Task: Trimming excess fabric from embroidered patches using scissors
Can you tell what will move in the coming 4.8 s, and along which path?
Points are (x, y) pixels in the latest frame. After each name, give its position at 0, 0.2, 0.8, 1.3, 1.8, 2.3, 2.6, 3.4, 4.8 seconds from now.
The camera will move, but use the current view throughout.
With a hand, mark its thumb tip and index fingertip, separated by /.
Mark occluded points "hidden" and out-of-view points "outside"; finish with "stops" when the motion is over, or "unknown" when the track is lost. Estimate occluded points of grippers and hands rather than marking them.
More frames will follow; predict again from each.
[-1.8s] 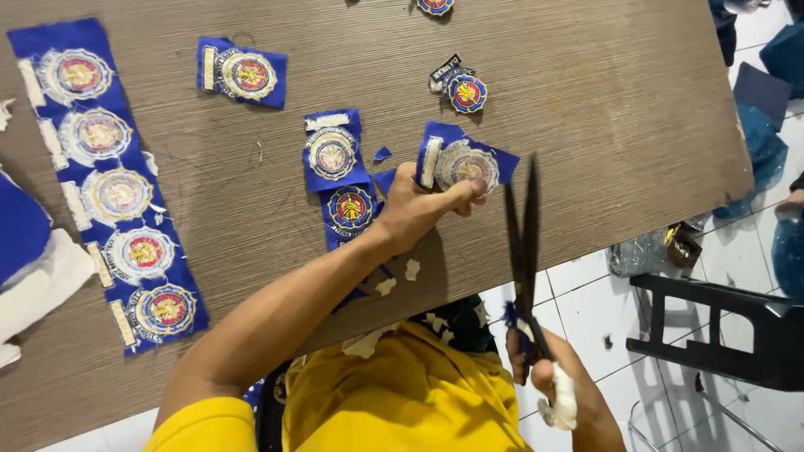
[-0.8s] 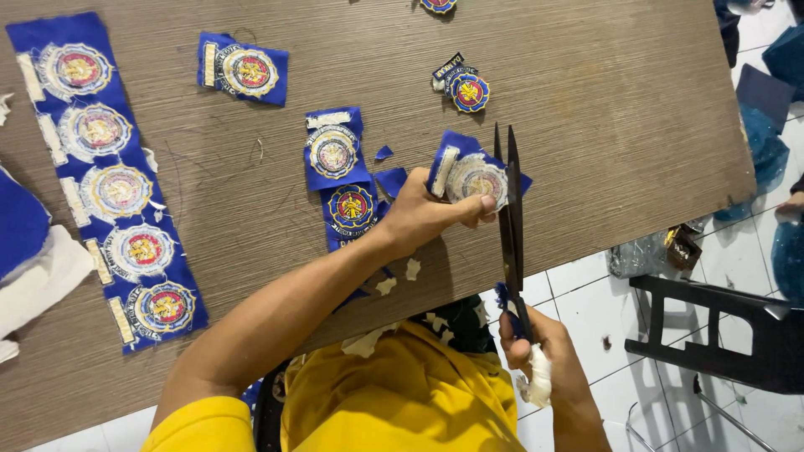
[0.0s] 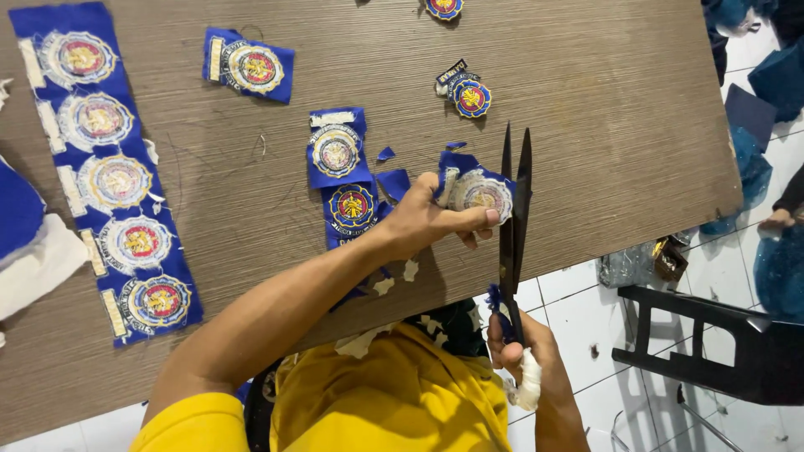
embroidered patch on blue fabric: (480, 192) (475, 193) (472, 199) (471, 202) (483, 205) (483, 205) (479, 202) (477, 203) (482, 212)
right hand: (520, 350)/(494, 340) (524, 354)/(502, 347) (530, 373)/(497, 353) (527, 364)/(500, 346) (513, 350)/(487, 336) (511, 344)/(483, 335) (514, 354)/(487, 338) (517, 356)/(496, 345) (510, 349)/(490, 330)

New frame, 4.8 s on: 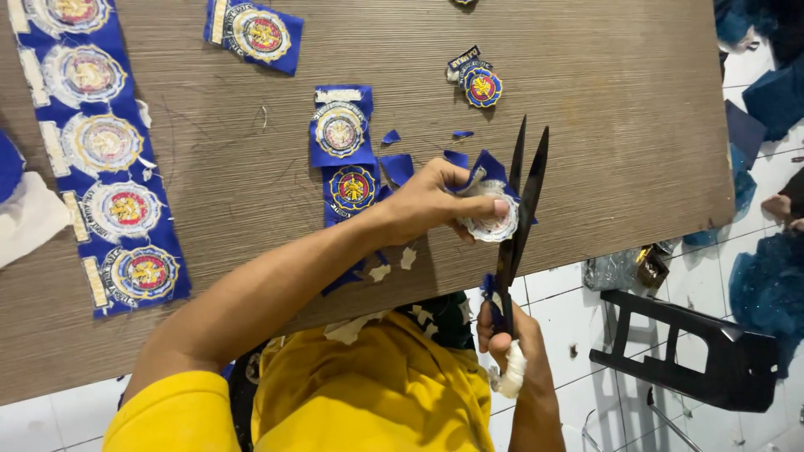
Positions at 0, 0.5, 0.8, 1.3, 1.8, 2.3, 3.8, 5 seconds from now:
large black scissors: (510, 255) (511, 257) (512, 257) (511, 253) (514, 249) (525, 268) (508, 266) (511, 262)
embroidered patch on blue fabric: (489, 203) (489, 207) (489, 206) (489, 207) (490, 198) (476, 150) (502, 171) (494, 176)
left hand: (504, 210)/(500, 215) (506, 213)/(498, 220) (508, 213)/(498, 220) (506, 214)/(499, 217) (508, 205)/(502, 214) (489, 179)/(490, 165) (494, 201)/(498, 154) (498, 191)/(486, 171)
right hand: (505, 343)/(484, 324) (509, 348)/(483, 328) (511, 348)/(486, 329) (507, 344)/(485, 329) (500, 324)/(492, 329) (532, 354)/(498, 330) (514, 346)/(491, 336) (515, 337)/(497, 340)

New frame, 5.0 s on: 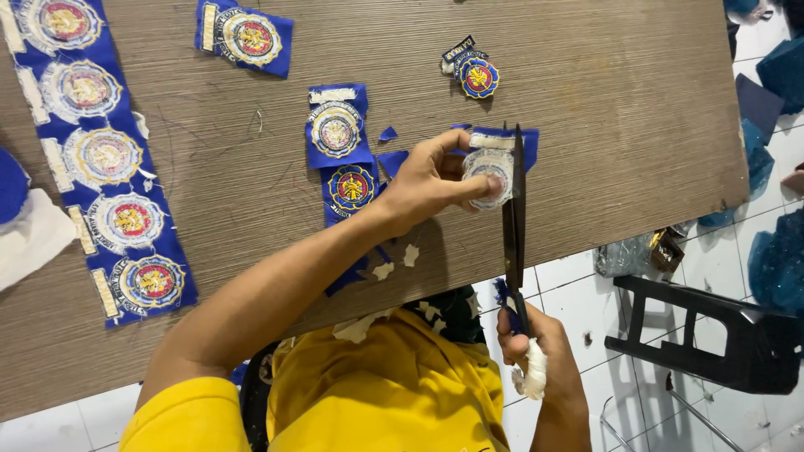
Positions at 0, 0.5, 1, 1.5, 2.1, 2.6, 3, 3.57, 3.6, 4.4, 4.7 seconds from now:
embroidered patch on blue fabric: (491, 169) (495, 187) (490, 186) (484, 190) (494, 200) (493, 197) (488, 196) (499, 214) (504, 215) (510, 209) (518, 223)
left hand: (496, 185)/(483, 165) (505, 201)/(503, 194) (495, 205)/(499, 199) (486, 207)/(479, 209) (500, 211)/(500, 206) (502, 208)/(498, 210) (497, 206)/(489, 209) (501, 199)/(495, 198) (502, 201)/(497, 201) (503, 217)/(493, 230) (504, 218)/(470, 237)
right hand: (520, 332)/(503, 334) (524, 339)/(501, 330) (523, 343)/(510, 339) (501, 335)/(516, 350) (516, 351)/(496, 336) (517, 350)/(502, 336) (514, 345)/(504, 339) (510, 346)/(503, 341) (508, 344)/(504, 341) (498, 339)/(489, 333) (486, 334)/(488, 329)

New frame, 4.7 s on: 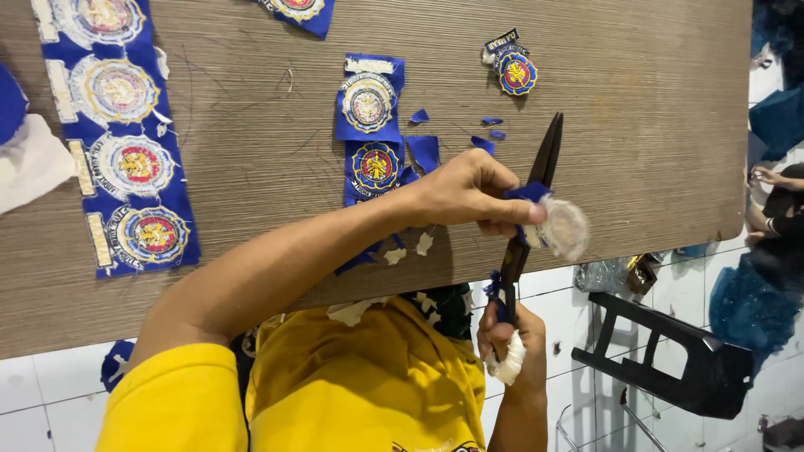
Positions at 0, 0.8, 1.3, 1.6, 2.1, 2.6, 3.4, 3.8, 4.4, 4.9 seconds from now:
large black scissors: (515, 255) (537, 253) (515, 260) (517, 256) (518, 251) (522, 253) (523, 255) stops
embroidered patch on blue fabric: (554, 223) (531, 184) (514, 166) (511, 177) (513, 179) (514, 183) (511, 174) (510, 175) (511, 169) (508, 181)
left hand: (542, 217)/(501, 231) (525, 177)/(533, 166) (525, 167)/(530, 146) (523, 179)/(521, 158) (527, 178)/(508, 163) (530, 181)/(508, 166) (526, 180)/(531, 159) (525, 182)/(511, 160) (526, 180)/(519, 149) (525, 179)/(529, 169)
right hand: (488, 331)/(491, 327) (502, 326)/(501, 321) (528, 352)/(484, 325) (505, 323)/(488, 323) (519, 333)/(487, 320) (527, 341)/(488, 324) (510, 326)/(501, 333) (516, 331)/(509, 342) (516, 336)/(511, 344) (526, 346)/(503, 334)

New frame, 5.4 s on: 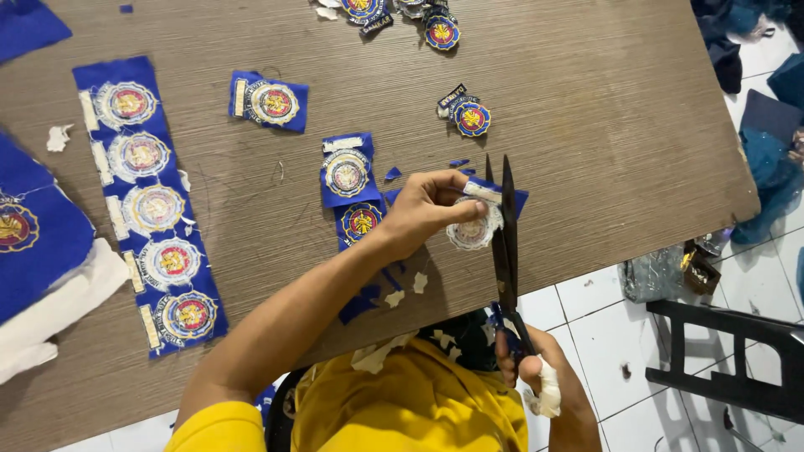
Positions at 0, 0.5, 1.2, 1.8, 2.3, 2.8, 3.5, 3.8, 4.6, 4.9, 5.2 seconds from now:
large black scissors: (506, 279) (504, 274) (503, 275) (503, 275) (502, 275) (502, 275) (517, 272) (510, 272) (498, 279) (484, 284) (484, 281)
embroidered patch on blue fabric: (477, 216) (478, 229) (475, 238) (471, 239) (471, 241) (472, 242) (501, 224) (499, 218) (485, 188) (460, 187) (453, 187)
left hand: (484, 211)/(480, 200) (486, 207)/(485, 206) (484, 214)/(481, 209) (483, 211)/(481, 210) (484, 213)/(481, 214) (484, 214)/(484, 214) (481, 209)/(493, 191) (481, 201)/(482, 190) (465, 179)/(466, 178) (463, 178)/(462, 172) (438, 180)/(460, 187)
right hand: (538, 366)/(499, 351) (522, 359)/(494, 344) (512, 345)/(494, 344) (507, 344)/(501, 349) (525, 353)/(499, 348) (523, 358)/(499, 351) (500, 339)/(504, 343) (502, 354)/(495, 345) (480, 364)/(484, 356) (460, 354)/(480, 358) (466, 358)/(481, 358)

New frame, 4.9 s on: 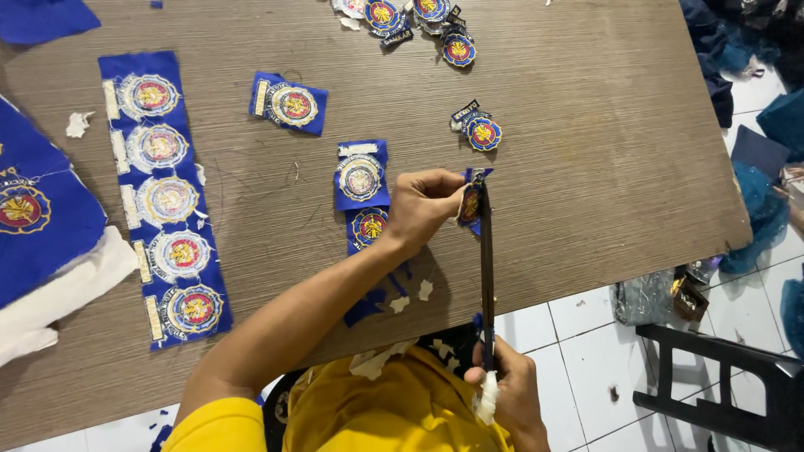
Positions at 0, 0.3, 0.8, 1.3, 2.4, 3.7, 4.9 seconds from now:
large black scissors: (487, 295) (488, 292) (499, 297) (501, 299) (503, 285) (513, 275) (511, 305)
embroidered patch on blue fabric: (471, 198) (465, 198) (459, 187) (471, 195) (475, 220) (483, 227) (484, 201)
left hand: (474, 190)/(474, 184) (451, 190)/(472, 198) (475, 187)/(482, 185) (491, 211)/(495, 182) (491, 214)/(480, 210) (496, 225)/(502, 204) (493, 216)/(493, 201)
right hand: (461, 364)/(480, 368) (468, 368)/(481, 369) (493, 374)/(487, 377) (491, 373)/(487, 380) (503, 358)/(494, 353) (500, 338)/(501, 345) (528, 386)/(497, 371)

